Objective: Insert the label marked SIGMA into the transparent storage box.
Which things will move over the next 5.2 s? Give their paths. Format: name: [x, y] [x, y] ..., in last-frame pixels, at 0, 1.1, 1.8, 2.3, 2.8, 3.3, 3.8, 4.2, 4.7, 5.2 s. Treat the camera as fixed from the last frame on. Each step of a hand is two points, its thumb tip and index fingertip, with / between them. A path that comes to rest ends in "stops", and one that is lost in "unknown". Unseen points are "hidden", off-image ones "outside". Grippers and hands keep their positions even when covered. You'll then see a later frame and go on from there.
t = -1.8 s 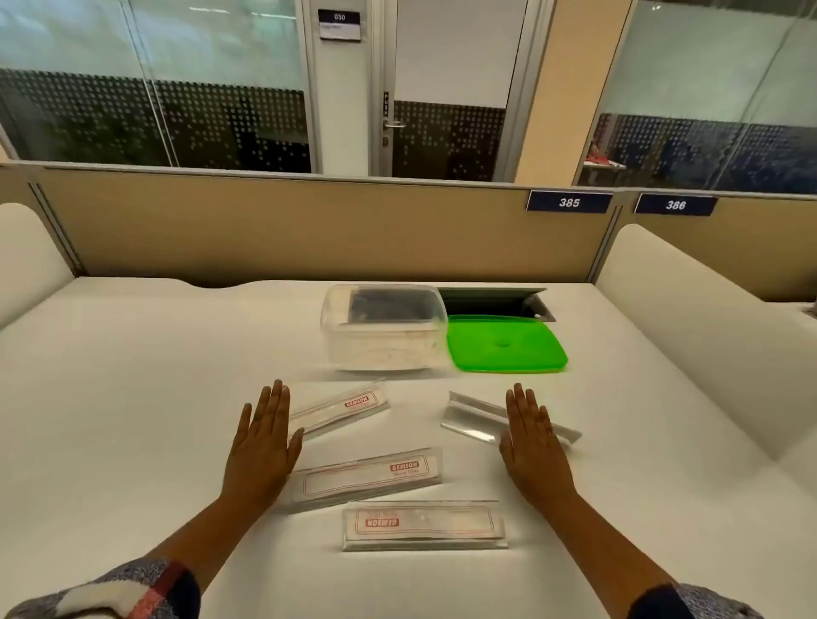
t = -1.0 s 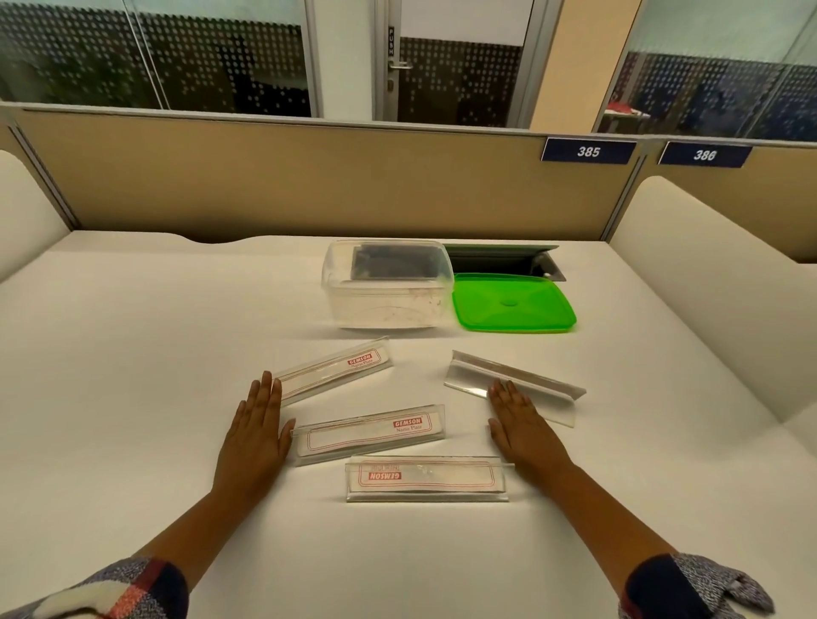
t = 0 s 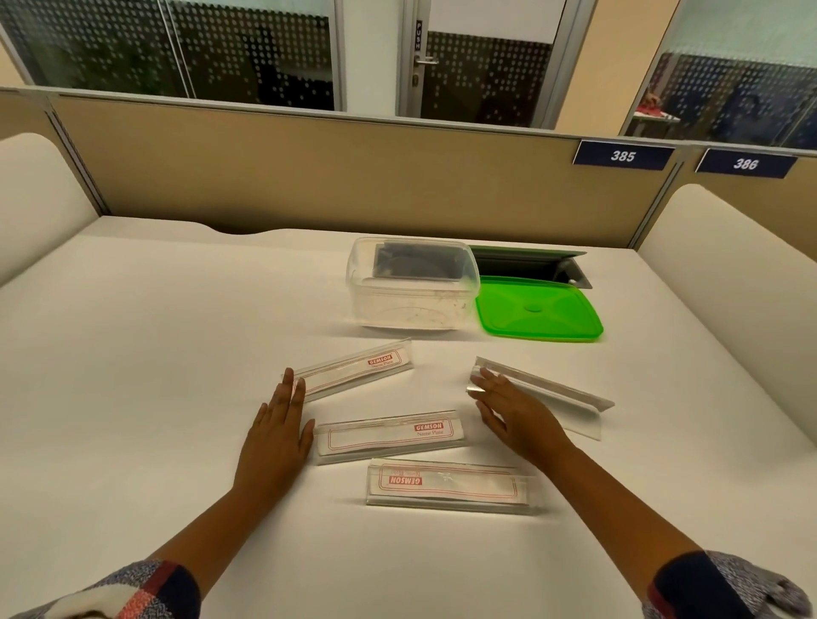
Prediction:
clear name plate marked SIGMA: [351, 369] [355, 373] [384, 290] [404, 248] [411, 253] [415, 262] [415, 274] [414, 287] stops
left hand: [316, 419]/[297, 379] [287, 411]/[285, 393] [317, 321]/[316, 301] [350, 248]/[360, 230] [352, 236]/[357, 236] [363, 245]/[360, 240] [375, 263]/[362, 259] [374, 278]/[364, 271] [377, 280]/[361, 274] [384, 264]/[372, 237]
right hand: [479, 408]/[471, 393] [419, 382]/[418, 372] [443, 295]/[451, 275] [464, 248]/[466, 244] [468, 251]/[469, 251] [473, 258]/[472, 263] [465, 273]/[475, 267] [461, 278]/[471, 268] [460, 283]/[468, 272] [471, 262]/[460, 253]

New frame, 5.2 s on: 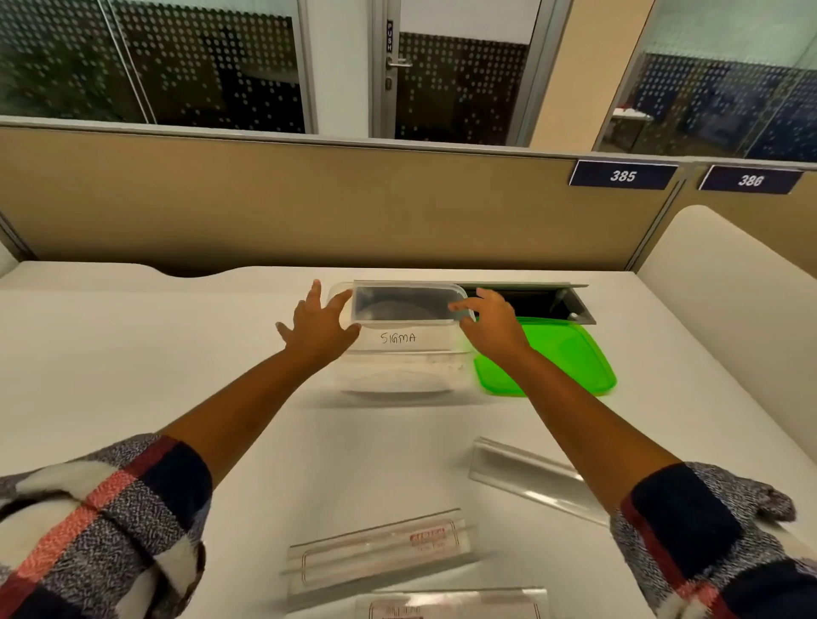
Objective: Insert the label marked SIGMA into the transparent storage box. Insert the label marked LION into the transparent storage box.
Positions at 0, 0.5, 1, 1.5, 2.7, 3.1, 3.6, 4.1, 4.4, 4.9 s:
clear name plate marked LION: [457, 605] [457, 605] [457, 605] [453, 602] [421, 359] [408, 301] [401, 311] [403, 316] [403, 322] [404, 331]
left hand: [361, 324]/[345, 289] [332, 444]/[337, 409] outside/[334, 577] outside [335, 357]/[344, 362] [330, 311]/[326, 298] [334, 303]/[334, 298] [350, 313]/[345, 311] [354, 312]/[350, 315] [349, 299]/[338, 291]
right hand: [465, 317]/[451, 305] [503, 438]/[482, 429] [567, 577]/[538, 551] [547, 605]/[535, 576] [506, 357]/[506, 337] [479, 310]/[485, 286] [463, 297]/[466, 296] [464, 283]/[463, 296] [458, 288]/[458, 312] [463, 287]/[464, 319]

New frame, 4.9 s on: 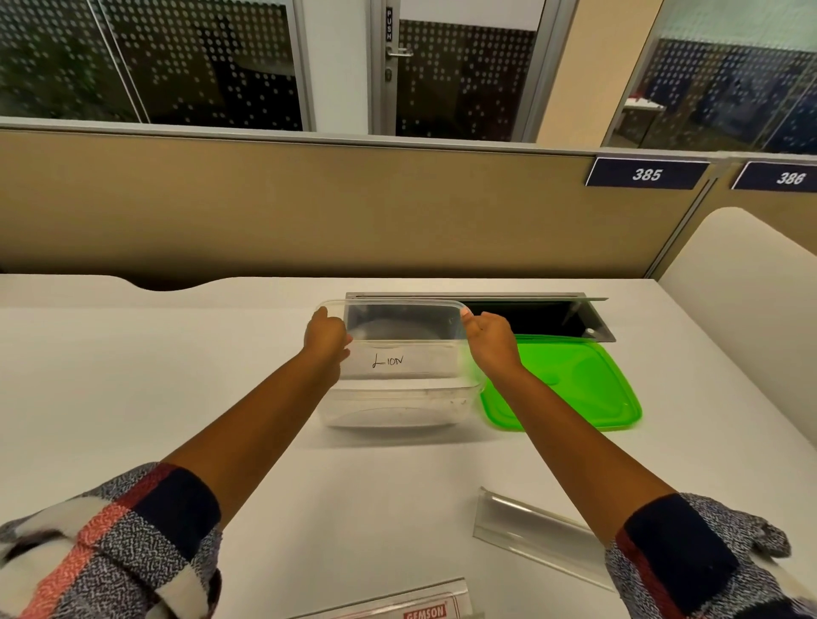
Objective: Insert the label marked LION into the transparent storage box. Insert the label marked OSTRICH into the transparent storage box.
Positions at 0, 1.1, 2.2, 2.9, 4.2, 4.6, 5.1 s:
clear name plate marked OSTRICH: [389, 606] [389, 606] outside [382, 511] [399, 371] [398, 378] [398, 397]
left hand: [335, 324]/[324, 313] [228, 618]/[221, 566] outside [260, 523]/[270, 486] [300, 381]/[314, 351] [320, 368]/[319, 366] [338, 359]/[317, 362]
right hand: [467, 309]/[469, 348] [480, 597]/[476, 559] outside [492, 515]/[486, 486] [473, 349]/[477, 373] [460, 349]/[471, 358] [463, 358]/[472, 365]

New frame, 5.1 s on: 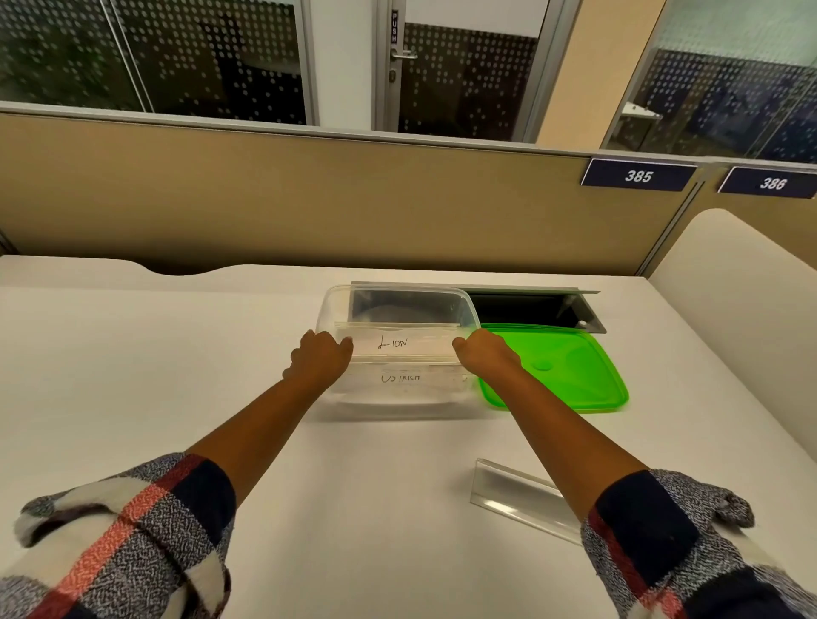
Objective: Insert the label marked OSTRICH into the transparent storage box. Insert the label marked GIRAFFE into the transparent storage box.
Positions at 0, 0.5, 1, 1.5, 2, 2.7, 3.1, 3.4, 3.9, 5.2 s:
clear name plate marked GIRAFFE: [535, 502] [535, 502] [535, 502] [535, 502] [535, 502] [549, 516] [488, 526] [474, 538] [490, 535] [415, 387]
left hand: [347, 339]/[326, 343] [359, 408]/[335, 365] [353, 562]/[329, 481] [344, 578]/[340, 501] [343, 556]/[338, 501] [342, 552]/[339, 499] [355, 511]/[370, 529] [377, 524]/[380, 528] [388, 512]/[374, 532] [321, 362]/[315, 357]
right hand: [463, 341]/[471, 349] [468, 388]/[471, 354] [450, 537]/[448, 489] [426, 572]/[432, 511] [429, 549]/[435, 496] [487, 500]/[468, 475] [417, 550]/[402, 536] [404, 563]/[384, 561] [418, 568]/[405, 569] [501, 377]/[525, 356]

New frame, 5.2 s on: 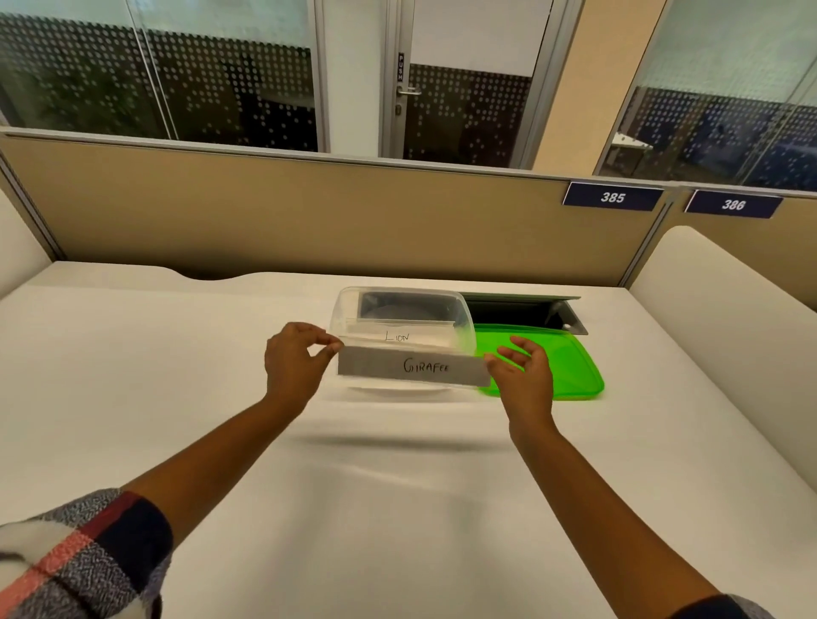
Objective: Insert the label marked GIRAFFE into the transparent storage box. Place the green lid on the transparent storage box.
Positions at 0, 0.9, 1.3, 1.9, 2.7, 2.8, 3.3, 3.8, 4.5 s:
clear name plate marked GIRAFFE: [415, 366] [400, 338] [398, 347] [401, 365] stops
left hand: [336, 344]/[331, 341] [345, 324]/[336, 327] [362, 335]/[340, 333] [373, 344]/[353, 320] [356, 463]/[339, 405] [352, 475]/[337, 416] [337, 492]/[321, 437] [340, 487]/[321, 440] [338, 470]/[323, 430]
right hand: [487, 358]/[508, 342] [444, 325]/[464, 307] [430, 326]/[452, 315] [431, 335]/[448, 316] [419, 444]/[438, 405] [418, 459]/[436, 419] [420, 482]/[439, 438] [440, 458]/[452, 424] [513, 407]/[509, 402]

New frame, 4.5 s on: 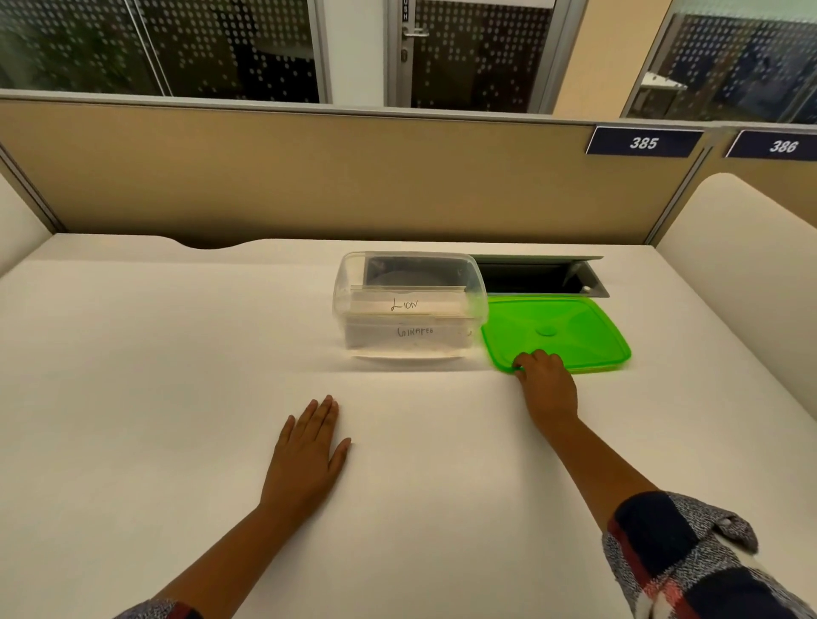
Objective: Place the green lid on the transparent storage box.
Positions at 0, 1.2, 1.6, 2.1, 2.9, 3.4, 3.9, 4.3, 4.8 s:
green plastic lid: [551, 333] [496, 407] [400, 343] [417, 300] [419, 294] [412, 292] [410, 297] stops
left hand: [344, 439]/[329, 399] [397, 394]/[378, 377] [302, 331]/[289, 319] [324, 268]/[320, 260] [349, 242]/[349, 247] [342, 245]/[343, 252] [342, 254]/[343, 266] [340, 258]/[333, 269] [346, 261]/[326, 266]
right hand: [526, 373]/[522, 368] [425, 397]/[421, 385] [494, 353]/[488, 334] [505, 278]/[508, 259] [484, 264]/[485, 270] [476, 254]/[476, 262] [478, 260]/[486, 259] [483, 266]/[486, 260] [465, 260]/[468, 254]

